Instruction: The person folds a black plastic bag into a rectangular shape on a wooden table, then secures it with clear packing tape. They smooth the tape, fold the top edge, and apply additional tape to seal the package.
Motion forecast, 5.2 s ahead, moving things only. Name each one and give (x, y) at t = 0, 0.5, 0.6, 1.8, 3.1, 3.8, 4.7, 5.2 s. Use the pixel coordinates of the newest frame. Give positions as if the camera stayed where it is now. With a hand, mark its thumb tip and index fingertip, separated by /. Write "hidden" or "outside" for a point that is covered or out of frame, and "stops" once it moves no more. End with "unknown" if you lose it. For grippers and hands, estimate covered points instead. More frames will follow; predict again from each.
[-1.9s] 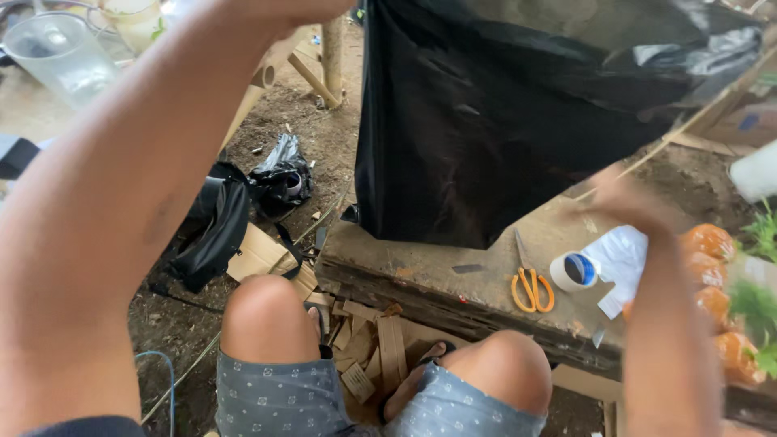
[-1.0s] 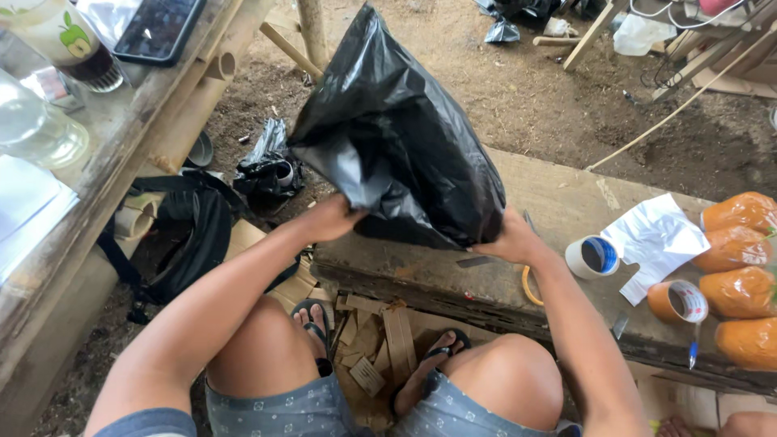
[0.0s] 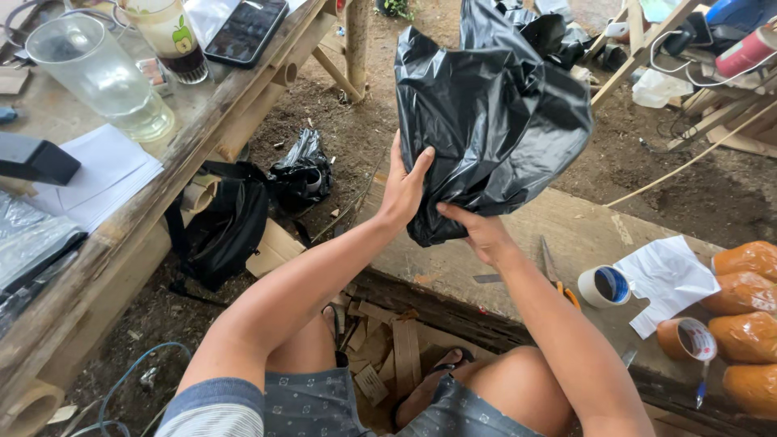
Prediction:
black plastic bag: (480, 134) (460, 158) (456, 165) (462, 181) (462, 164) (496, 112) (497, 98) (497, 119)
left hand: (430, 147)/(406, 125) (414, 128)/(408, 129) (404, 134)/(395, 140) (401, 160)/(390, 140) (395, 95)/(396, 81) (427, 9)/outside outside (352, 22)/outside
right hand: (442, 209)/(445, 188) (435, 236)/(446, 210) (436, 243)/(445, 218) (517, 153)/(521, 162) (577, 132)/(561, 120) (674, 52)/(702, 3) outside unknown

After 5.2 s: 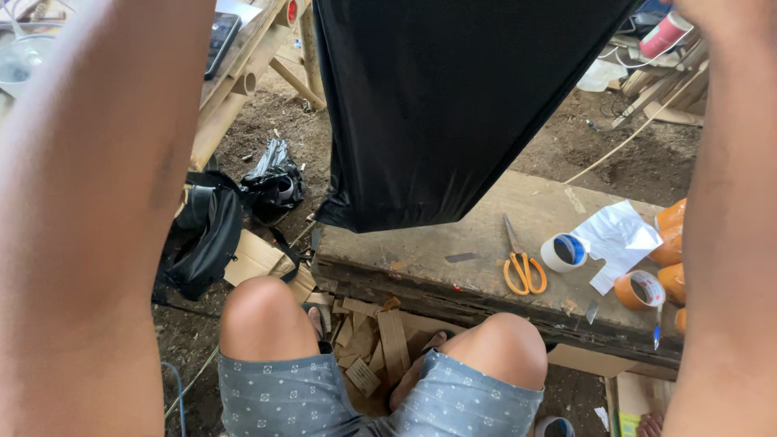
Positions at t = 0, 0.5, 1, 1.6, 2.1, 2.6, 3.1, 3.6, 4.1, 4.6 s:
black plastic bag: (437, 103) (433, 113) (417, 102) (442, 142) (437, 165) (432, 164) (413, 241) (402, 233) (397, 244) (401, 255)
left hand: (297, 28)/(279, 9) (379, 251)/(411, 237) (380, 234)/(409, 209) (364, 232)/(388, 206) (364, 229)/(388, 208) (368, 223)/(388, 206) (357, 230)/(354, 221) (341, 187)/(350, 198) (351, 201)/(345, 196) (340, 271)/(317, 247)

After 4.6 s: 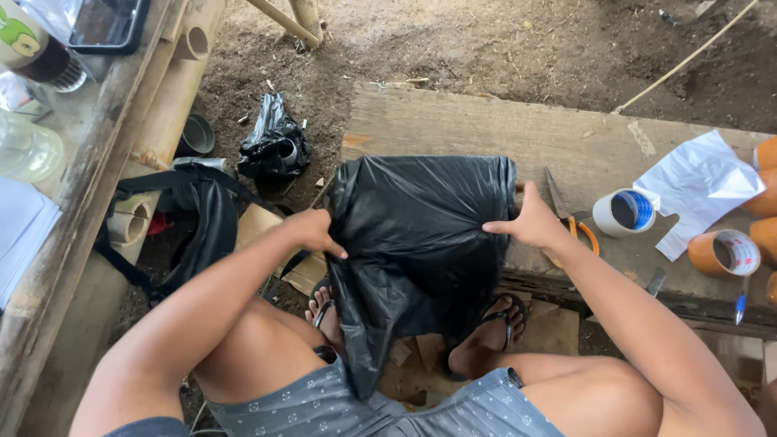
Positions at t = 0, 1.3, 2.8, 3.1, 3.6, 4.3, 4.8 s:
black plastic bag: (419, 237) (426, 227) (422, 235) (420, 232) (422, 230) (420, 218) (417, 216)
left hand: (349, 262)/(322, 232) (367, 232)/(355, 208) (353, 242)/(323, 177) (344, 236)/(334, 177) (393, 224)/(385, 157) (377, 188)/(373, 146) (360, 232)/(367, 161)
right hand: (485, 228)/(514, 185) (495, 218)/(529, 156) (491, 230)/(512, 179) (482, 230)/(508, 183) (473, 236)/(476, 158) (477, 200)/(494, 157) (489, 200)/(526, 141)

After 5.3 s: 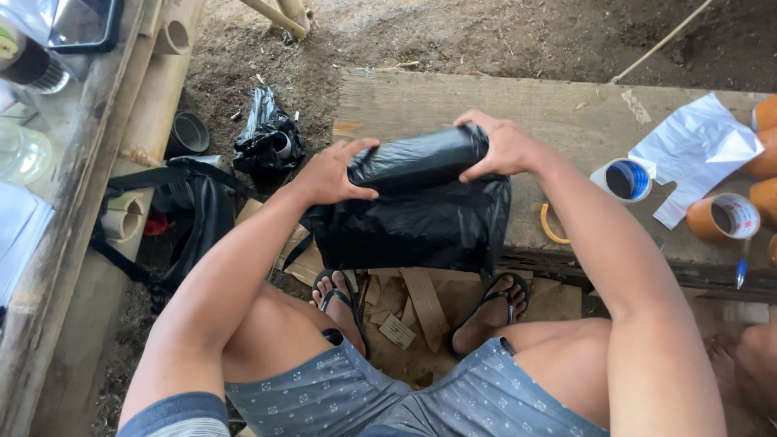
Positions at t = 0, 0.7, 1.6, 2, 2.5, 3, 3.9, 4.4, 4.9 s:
black plastic bag: (413, 194) (413, 199) (399, 204) (395, 203) (399, 196) (396, 188) (390, 184) (387, 175) (404, 164)
left hand: (375, 198)/(376, 141) (357, 226)/(368, 159) (368, 214)/(373, 154) (364, 199)/(367, 154) (361, 242)/(371, 168) (372, 217)/(366, 147) (345, 214)/(379, 193) (353, 200)/(361, 147) (367, 212)/(356, 158)
right hand: (461, 182)/(452, 124) (486, 200)/(495, 128) (456, 194)/(435, 137) (451, 176)/(444, 136) (514, 214)/(515, 140) (453, 199)/(435, 141) (468, 197)/(483, 124) (435, 207)/(417, 144) (477, 191)/(452, 149)

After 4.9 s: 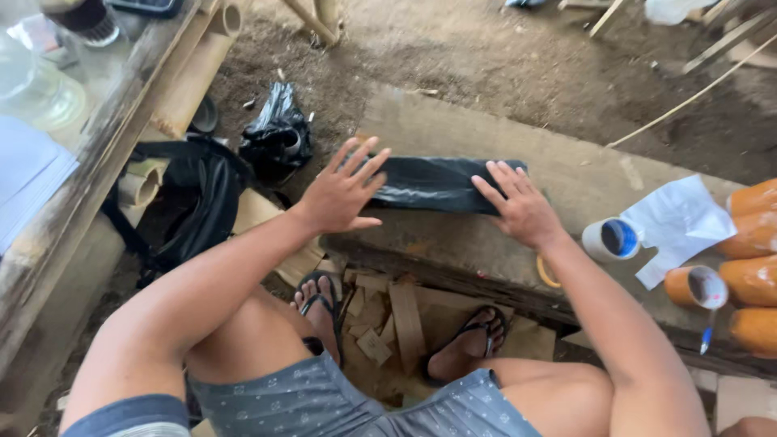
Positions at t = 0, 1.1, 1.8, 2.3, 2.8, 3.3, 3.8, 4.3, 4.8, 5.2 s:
black plastic bag: (425, 185) (435, 193) (433, 199) (425, 203) (425, 203) (425, 203) (425, 203) (433, 201) stops
clear tape roll with blue core: (611, 239) (611, 239) (582, 191) (476, 214) (483, 207) (457, 228) (462, 264) (451, 256) (455, 264) (455, 262)
left hand: (380, 223)/(382, 170) (400, 227)/(438, 190) (444, 222)/(461, 177) (445, 224)/(457, 169) (464, 217)/(467, 191) (435, 183)/(437, 179) (466, 208)/(454, 206) (454, 207)/(444, 205) (439, 217)/(456, 187) (428, 261)/(464, 213)
right hand: (486, 223)/(471, 179) (463, 221)/(442, 204) (599, 194)/(597, 178) (490, 246)/(496, 196) (475, 247)/(499, 205) (457, 235)/(463, 239) (469, 247)/(460, 257) (456, 247)/(450, 251) stops

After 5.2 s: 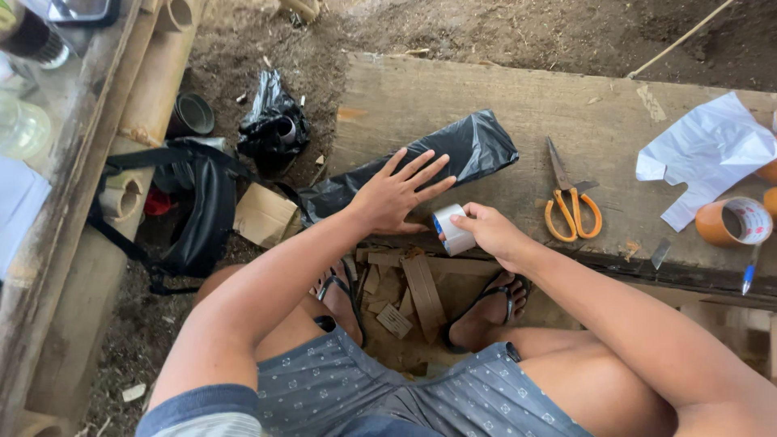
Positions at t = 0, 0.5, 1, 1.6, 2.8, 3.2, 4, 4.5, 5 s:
black plastic bag: (410, 168) (403, 174) (400, 167) (390, 162) (396, 175) stops
clear tape roll with blue core: (454, 229) (455, 229) (444, 198) (432, 185) (444, 232) (442, 230) (437, 216) (442, 223) (442, 222)
left hand: (423, 232)/(452, 177) (417, 229)/(457, 178) (400, 202)/(443, 126) (388, 217)/(397, 185) (385, 221)/(383, 193) (376, 233)/(381, 196) (442, 187)/(430, 131) (443, 189)/(438, 132) (443, 223)/(410, 209)
right hand: (453, 216)/(449, 224) (455, 211)/(460, 210) (450, 189)/(442, 193) (441, 167)/(431, 167) (439, 212)/(426, 207) (436, 211)/(425, 207) (441, 211)/(442, 219) (445, 212)/(450, 220) (535, 201)/(569, 176)

